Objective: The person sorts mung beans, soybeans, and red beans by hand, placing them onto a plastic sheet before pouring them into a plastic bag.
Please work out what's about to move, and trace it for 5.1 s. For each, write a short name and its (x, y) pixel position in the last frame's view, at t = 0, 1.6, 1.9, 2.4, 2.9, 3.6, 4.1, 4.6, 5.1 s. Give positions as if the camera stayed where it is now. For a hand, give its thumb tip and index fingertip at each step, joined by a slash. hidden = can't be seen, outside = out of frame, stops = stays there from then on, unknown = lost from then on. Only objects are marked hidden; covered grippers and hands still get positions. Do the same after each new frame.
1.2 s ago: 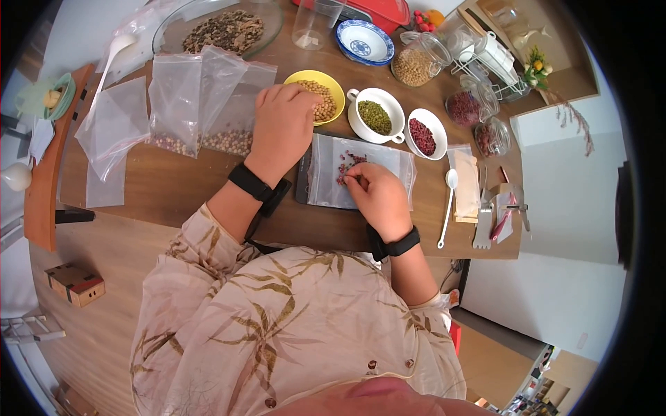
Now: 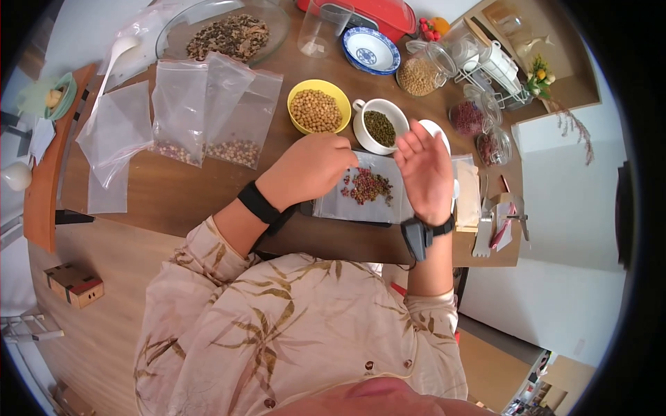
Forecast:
small pile of mixed beans: (367, 186) (367, 186) (367, 186) (367, 186) (371, 187) (373, 187) (383, 191) stops
left hand: (344, 169)/(352, 168) (351, 177)/(356, 173) (350, 174)/(358, 169) (351, 172)/(360, 170) (350, 172)/(356, 170) (351, 173)/(359, 171) (354, 183)/(365, 181) (369, 196)/(381, 191) (365, 189)/(382, 182)
right hand: (442, 136)/(411, 124) (446, 207)/(441, 206) (446, 207)/(441, 206) (399, 218)/(399, 206) (392, 210)/(394, 202) (393, 198)/(393, 199) (370, 143)/(365, 137) (400, 170)/(369, 163) (406, 172)/(379, 167)

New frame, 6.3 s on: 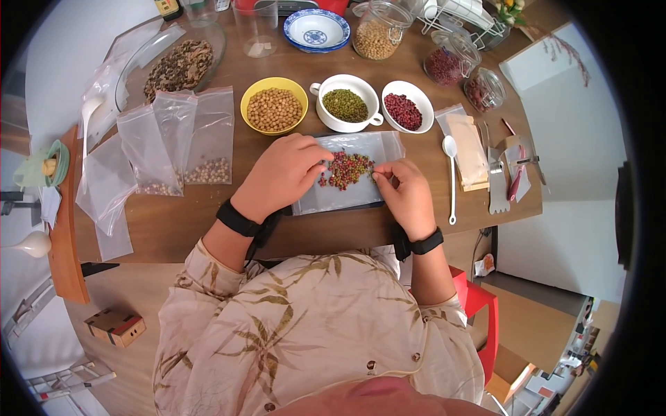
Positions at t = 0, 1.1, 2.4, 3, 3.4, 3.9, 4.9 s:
right hand: (379, 177)/(380, 173) (373, 170)/(375, 161) (379, 168)/(378, 161) (373, 170)/(370, 165) (372, 170)/(373, 165) (401, 152)/(393, 152) (392, 156)/(382, 158)

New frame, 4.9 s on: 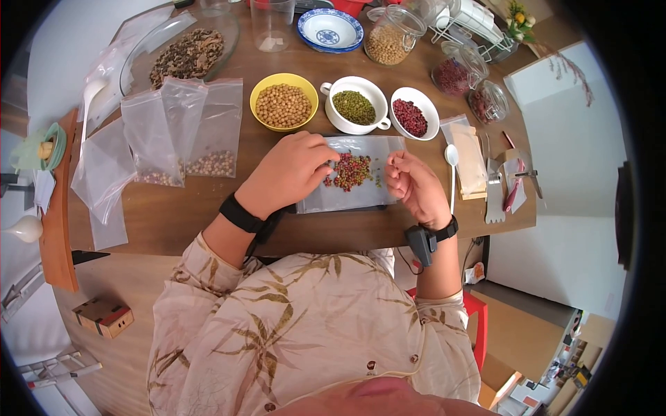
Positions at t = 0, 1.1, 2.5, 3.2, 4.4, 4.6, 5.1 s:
right hand: (398, 161)/(388, 162) (405, 154)/(396, 154) (439, 101)/(425, 91) (375, 179)/(376, 172) (376, 174)/(372, 167) (371, 168)/(368, 160) (364, 157)/(363, 151)

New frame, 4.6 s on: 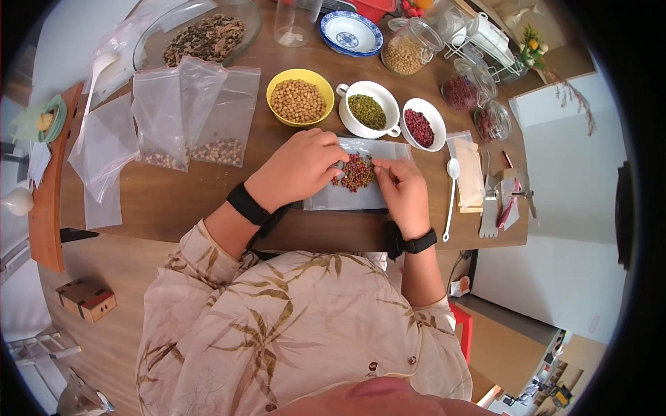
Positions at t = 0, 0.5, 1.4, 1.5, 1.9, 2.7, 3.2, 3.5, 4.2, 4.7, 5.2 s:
right hand: (378, 173)/(376, 164) (373, 161)/(372, 155) (375, 165)/(373, 157) (375, 165)/(373, 156) (412, 164)/(406, 157) (383, 164)/(383, 163) (417, 159)/(410, 159) (387, 171)/(383, 166) (375, 171)/(373, 164) (442, 139)/(429, 132) (436, 139)/(429, 126)

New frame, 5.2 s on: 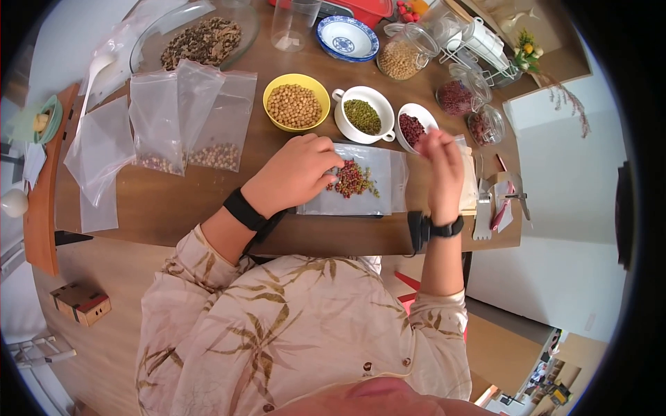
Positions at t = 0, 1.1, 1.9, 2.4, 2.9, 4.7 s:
right hand: (430, 144)/(423, 131) (362, 198)/(360, 190) (388, 194)/(385, 190) (375, 196)/(372, 189) (383, 192)/(380, 191) (384, 185)/(380, 179)

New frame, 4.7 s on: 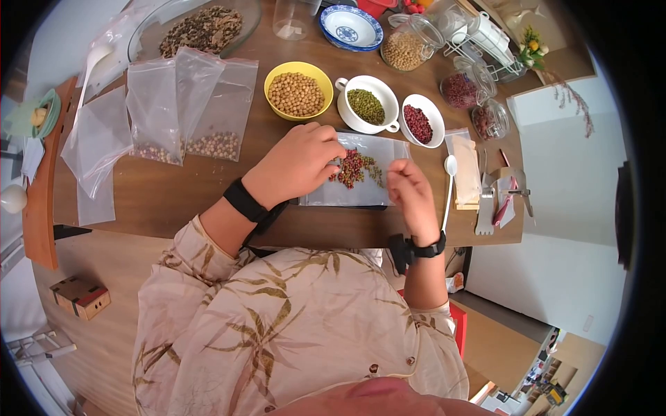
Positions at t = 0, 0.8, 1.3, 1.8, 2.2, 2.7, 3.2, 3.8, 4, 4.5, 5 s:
right hand: (388, 177)/(384, 170) (378, 173)/(379, 170) (394, 177)/(390, 170) (372, 168)/(377, 167) (376, 164)/(378, 163) (378, 171)/(377, 168) (387, 160)/(383, 162) (363, 188)/(365, 182) (360, 188)/(363, 183) (355, 188)/(361, 181) (365, 188)/(367, 185)

